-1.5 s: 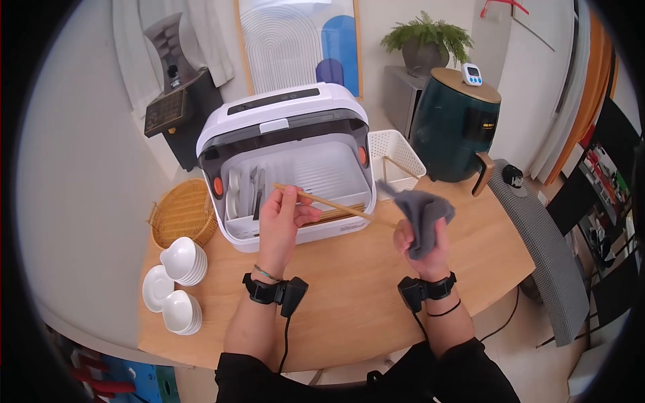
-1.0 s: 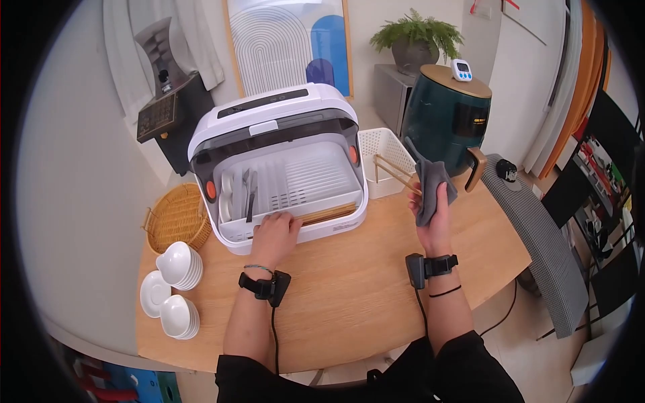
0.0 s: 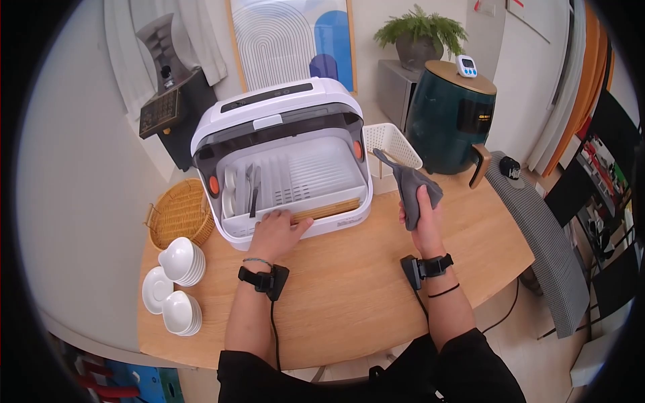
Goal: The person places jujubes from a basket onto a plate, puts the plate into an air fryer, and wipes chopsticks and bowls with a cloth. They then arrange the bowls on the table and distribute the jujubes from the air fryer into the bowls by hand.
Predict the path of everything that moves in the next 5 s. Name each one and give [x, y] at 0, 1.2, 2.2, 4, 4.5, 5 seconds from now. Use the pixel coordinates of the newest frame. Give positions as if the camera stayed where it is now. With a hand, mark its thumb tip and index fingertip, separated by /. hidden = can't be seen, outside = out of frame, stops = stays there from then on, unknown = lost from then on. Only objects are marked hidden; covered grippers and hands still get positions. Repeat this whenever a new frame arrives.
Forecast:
gray cloth: [414, 189] [385, 208] [407, 218] [381, 194] [389, 190] [412, 180]
light wooden chopstick: hidden [416, 198] [327, 224] [394, 163] [395, 158] [401, 160]
left hand: [308, 222]/[289, 227] [372, 243]/[367, 239] [240, 183]/[250, 194] [297, 218]/[292, 219] stops
right hand: [423, 185]/[409, 186] [391, 207]/[378, 202] [425, 210]/[385, 203] [385, 192]/[380, 185] [392, 188]/[402, 168] [412, 181]/[423, 165]

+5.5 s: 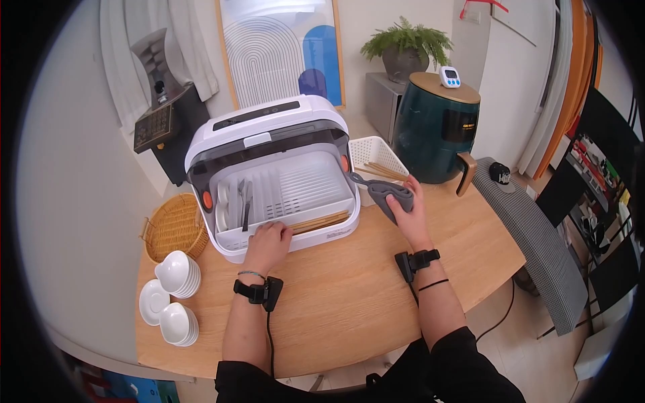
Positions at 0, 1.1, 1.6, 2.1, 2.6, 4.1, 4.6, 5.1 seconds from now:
gray cloth: [390, 195] [387, 199] [387, 203] [398, 200] [402, 200] [361, 222] [408, 229] [425, 186]
dark brown chopstick: hidden [318, 226] [318, 227] [352, 232] [365, 238] [305, 232] [325, 230] [387, 179]
dark brown chopstick: hidden [318, 223] [316, 223] [346, 226] [364, 227] [212, 237] [246, 207] [281, 197]
left hand: [289, 231]/[283, 233] [287, 231]/[282, 233] [290, 236]/[284, 235] [320, 242]/[317, 240] [346, 250]/[342, 249] [259, 223]/[271, 226] [262, 200]/[276, 207] [289, 205]/[295, 208]
right hand: [390, 198]/[394, 187] [388, 199]/[387, 194] [394, 198]/[384, 206] [410, 194]/[389, 202] [415, 198]/[393, 204] [364, 234]/[369, 221] [426, 224]/[393, 218] [436, 182]/[418, 184]

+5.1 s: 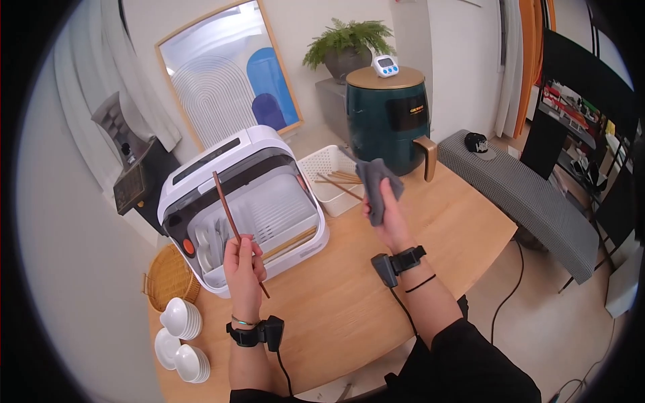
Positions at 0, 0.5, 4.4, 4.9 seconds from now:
gray cloth: [378, 185] [348, 181] [343, 194] [355, 186]
dark brown chopstick: [342, 187] [326, 190] hidden [323, 197]
right hand: [388, 179]/[371, 185] [354, 173]/[339, 181] [346, 194]/[350, 184] [353, 183]/[353, 180]

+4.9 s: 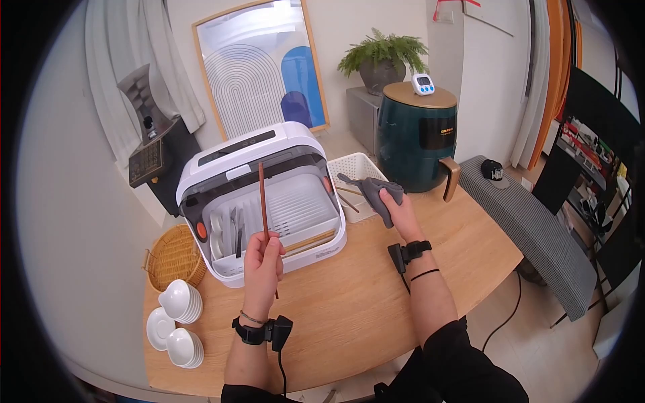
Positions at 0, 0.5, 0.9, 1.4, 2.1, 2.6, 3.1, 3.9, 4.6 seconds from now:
gray cloth: [380, 195] [393, 191] [392, 191] [378, 172] [303, 220] [289, 254] [346, 226] [363, 260] [371, 190]
dark brown chopstick: [267, 229] [267, 230] [267, 231] [340, 244] [323, 225] [228, 275] [266, 225] [292, 244] [351, 201]
right hand: [380, 192]/[378, 190] [398, 184]/[388, 182] [395, 184]/[386, 183] [395, 168]/[362, 170] [306, 226]/[302, 213] [303, 262]/[303, 241] [360, 230]/[333, 209] [372, 266]/[359, 248] [374, 179]/[367, 190]

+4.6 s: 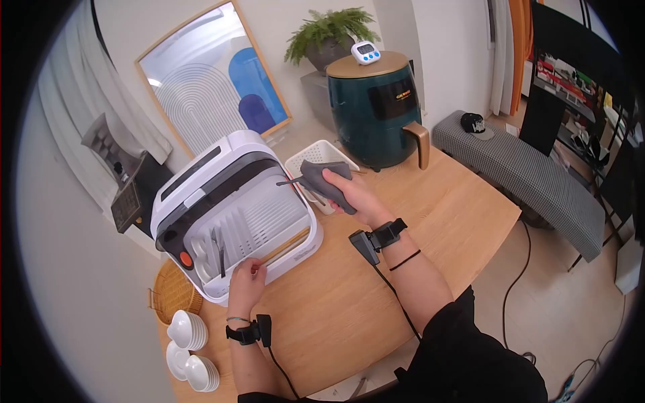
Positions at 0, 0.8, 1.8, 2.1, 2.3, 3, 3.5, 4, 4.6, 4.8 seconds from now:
gray cloth: [326, 181] [320, 186] [321, 188] [319, 189] [320, 183] [316, 172] [317, 172] [314, 173] [304, 182] [300, 195]
light wooden chopstick: hidden hidden hidden hidden hidden hidden hidden [269, 233] [286, 244] [285, 247]
pair of light wooden chopsticks: [283, 249] [283, 249] [283, 249] [283, 249] [283, 249] [283, 249] [279, 251] [269, 235] [279, 231] [275, 231]
left hand: [263, 268]/[259, 265] [263, 268]/[257, 267] [263, 269]/[256, 267] [263, 269]/[256, 267] [261, 268]/[254, 267] [260, 265]/[254, 269] [261, 269]/[254, 273] [255, 263]/[251, 266] [277, 264]/[274, 269] [275, 259]/[274, 267]
right hand: [326, 170]/[324, 182] [323, 175]/[315, 183] [322, 176]/[316, 185] [320, 177]/[314, 184] [321, 174]/[318, 178] [317, 166]/[314, 173] [316, 167]/[317, 168] [310, 167]/[308, 167] [311, 176]/[289, 187] [306, 184]/[290, 191]

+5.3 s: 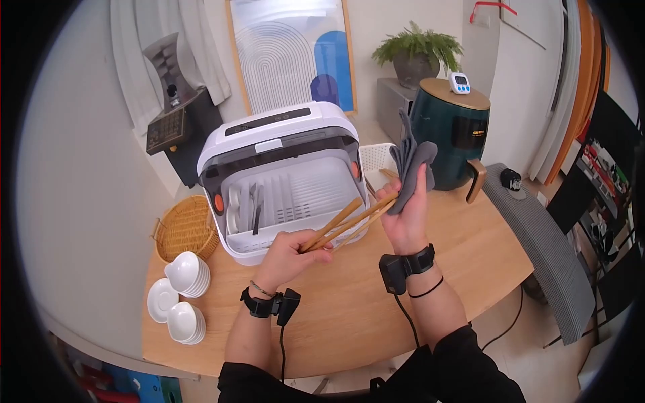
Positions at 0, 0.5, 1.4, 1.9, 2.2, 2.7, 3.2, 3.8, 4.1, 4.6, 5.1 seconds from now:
gray cloth: [412, 167] [314, 234] [336, 245] [404, 174] [393, 180] [389, 183] [390, 182] [390, 183] [390, 184] [403, 170] [434, 155]
light wooden chopstick: [363, 224] [263, 195] [295, 200] [389, 178] hidden hidden hidden hidden hidden hidden hidden
pair of light wooden chopsticks: [336, 227] [287, 214] [217, 196] [248, 184] [251, 183] [252, 185] [254, 185] [257, 185] [258, 185] [311, 196] [357, 224]
left hand: [332, 253]/[327, 249] [301, 223]/[297, 226] [254, 203]/[265, 204] [275, 206]/[284, 207] stops
right hand: [426, 166]/[403, 184] [305, 241]/[314, 225] [344, 258]/[341, 231] [410, 165]/[401, 173] [399, 172]/[390, 182] [394, 175]/[385, 182] [396, 175]/[386, 177] [395, 175]/[385, 180] [395, 175]/[387, 180] [410, 163]/[398, 167] [451, 159]/[415, 165]

